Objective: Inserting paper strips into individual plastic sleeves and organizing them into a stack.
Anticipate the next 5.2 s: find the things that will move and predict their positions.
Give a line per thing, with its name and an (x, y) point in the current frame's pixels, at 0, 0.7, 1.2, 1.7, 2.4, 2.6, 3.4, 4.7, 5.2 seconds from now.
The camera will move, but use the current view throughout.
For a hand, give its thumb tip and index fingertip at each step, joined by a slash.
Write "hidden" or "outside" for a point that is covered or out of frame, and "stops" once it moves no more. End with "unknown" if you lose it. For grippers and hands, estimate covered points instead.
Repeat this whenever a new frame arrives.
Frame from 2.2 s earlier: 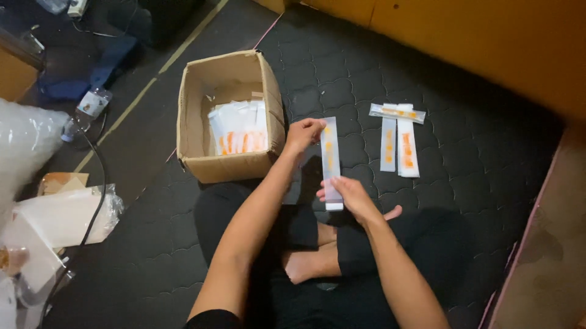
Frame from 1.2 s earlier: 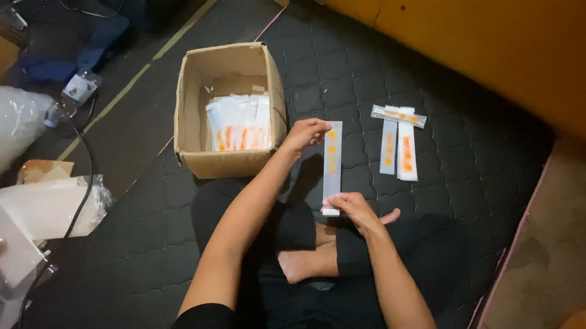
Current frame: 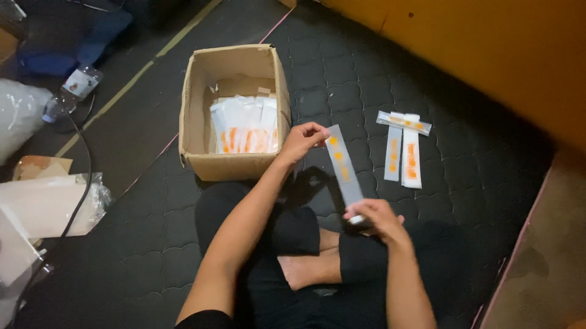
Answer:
clear plastic sleeve with orange print and white tab: (344, 173) (354, 162) (351, 163) (352, 164) (362, 172) (358, 169) (357, 168) (339, 172) (330, 168)
left hand: (330, 134)/(330, 133) (309, 164)/(312, 161) (307, 162)/(309, 160) (307, 163)/(309, 161) (318, 170)/(321, 169) (315, 168)/(318, 167) (313, 169)/(316, 167) (337, 144)/(336, 146) (325, 143)/(326, 147)
right hand: (353, 206)/(350, 211) (391, 163)/(393, 166) (387, 168)/(390, 173) (387, 168)/(390, 172) (373, 169)/(365, 176) (398, 165)/(385, 164) (396, 162)/(385, 166) (337, 197)/(334, 193) (328, 210)/(325, 213)

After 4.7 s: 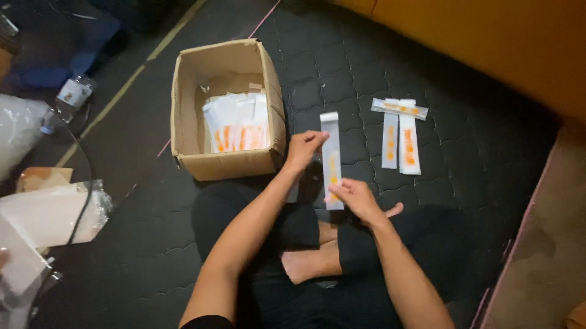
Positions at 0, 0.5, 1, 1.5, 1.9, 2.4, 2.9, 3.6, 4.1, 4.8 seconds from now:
clear plastic sleeve with orange print and white tab: (331, 162) (322, 159) (322, 164) (321, 166) (321, 166) (326, 142) (338, 163) stops
left hand: (328, 134)/(327, 136) (317, 134)/(317, 138) (320, 138)/(320, 139) (319, 140)/(319, 140) (320, 140)/(320, 140) (312, 120)/(312, 123) (310, 166)/(310, 169) (306, 171)/(306, 172) stops
right hand: (330, 188)/(328, 184) (323, 201)/(320, 204) (318, 206)/(317, 211) (318, 209)/(316, 213) (317, 209)/(316, 213) (346, 181)/(340, 185) (387, 162)/(382, 164) (364, 164)/(360, 176) (368, 161)/(364, 176) (371, 161)/(366, 174)

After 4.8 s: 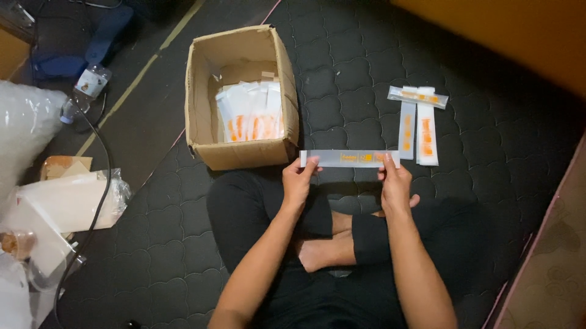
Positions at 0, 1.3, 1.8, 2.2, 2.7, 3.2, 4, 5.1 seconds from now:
left hand: (317, 160)/(318, 158) (309, 158)/(307, 157) (318, 160)/(316, 158) (318, 154)/(317, 152) (310, 155)/(310, 153) (312, 152)/(312, 151) (315, 163)/(316, 161) (344, 112)/(345, 115)
right hand: (386, 152)/(381, 166) (383, 158)/(385, 155) (397, 158)/(400, 161) (366, 157)/(369, 158) (376, 156)/(373, 160) (382, 154)/(381, 156) (382, 141)/(379, 146) (348, 172)/(346, 170)

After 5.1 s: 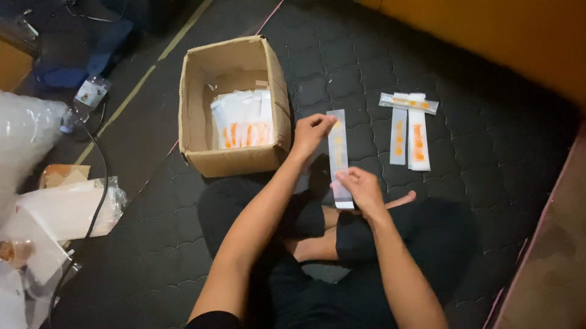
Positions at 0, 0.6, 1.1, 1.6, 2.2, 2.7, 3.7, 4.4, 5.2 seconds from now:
clear plastic sleeve with orange print and white tab: (340, 159) (330, 169) (329, 168) (328, 169) (329, 167) (353, 155) (349, 161) (351, 157) (362, 169)
left hand: (334, 117)/(335, 120) (327, 129)/(329, 131) (327, 128)/(328, 128) (327, 128)/(328, 130) (326, 126)/(327, 126) (311, 151)/(309, 148) (315, 162)/(314, 163) (309, 160)/(310, 160) (326, 200)/(330, 194)
right hand: (338, 177)/(337, 174) (330, 200)/(330, 204) (327, 200)/(326, 204) (326, 200)/(326, 204) (329, 198)/(329, 202) (393, 163)/(394, 165) (344, 159)/(344, 164) (379, 151)/(381, 162) (385, 145)/(382, 146)

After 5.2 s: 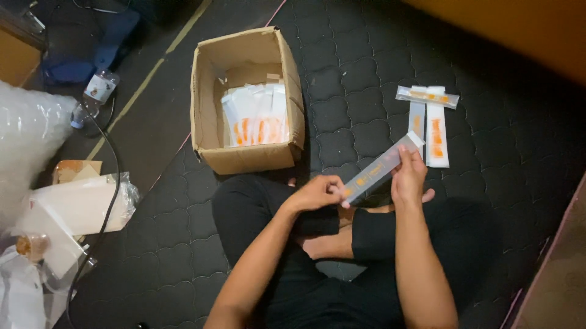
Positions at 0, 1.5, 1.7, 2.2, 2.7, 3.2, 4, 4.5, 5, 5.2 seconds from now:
clear plastic sleeve with orange print and white tab: (380, 169) (340, 135) (340, 135) (343, 138) (343, 140) (346, 141) (346, 147) (350, 155) (350, 148) (347, 146)
left hand: (342, 200)/(346, 194) (337, 100)/(339, 101) (338, 100)/(340, 103) (341, 103)/(342, 103) (340, 104)/(341, 105) (343, 105)/(345, 106) (354, 101)/(366, 107) (360, 112)/(376, 117) (354, 105)/(372, 111) (349, 103)/(364, 110)
right hand: (404, 144)/(402, 146) (347, 181)/(343, 179) (355, 176)/(349, 173) (350, 176)/(348, 179) (350, 178)/(348, 180) (353, 178)/(349, 181) (345, 180)/(346, 179) (352, 156)/(350, 153) (349, 149)/(340, 153) (351, 181)/(340, 179)

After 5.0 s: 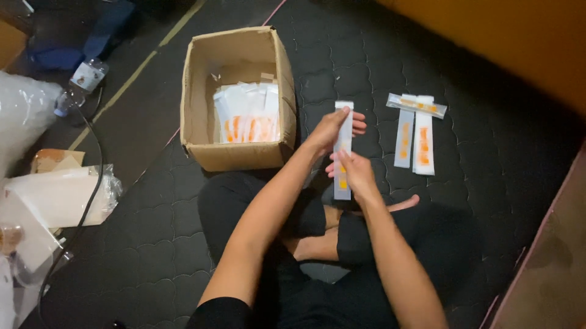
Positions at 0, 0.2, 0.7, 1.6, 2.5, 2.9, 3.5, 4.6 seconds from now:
clear plastic sleeve with orange print and white tab: (342, 150) (340, 148) (340, 152) (387, 127) (401, 135) (400, 135) stops
left hand: (348, 107)/(365, 115) (344, 106)/(358, 114) (344, 110)/(356, 109) (336, 129)/(334, 127) (335, 133)/(330, 129) (334, 135)/(330, 133) (339, 141)/(337, 140) (248, 113)/(244, 110)
right hand: (341, 151)/(332, 155) (341, 183)/(331, 181) (342, 191)/(332, 186) (392, 168)/(395, 160) (402, 168)/(400, 167) (402, 163)/(398, 165) (403, 161)/(398, 164) (274, 143)/(279, 126)

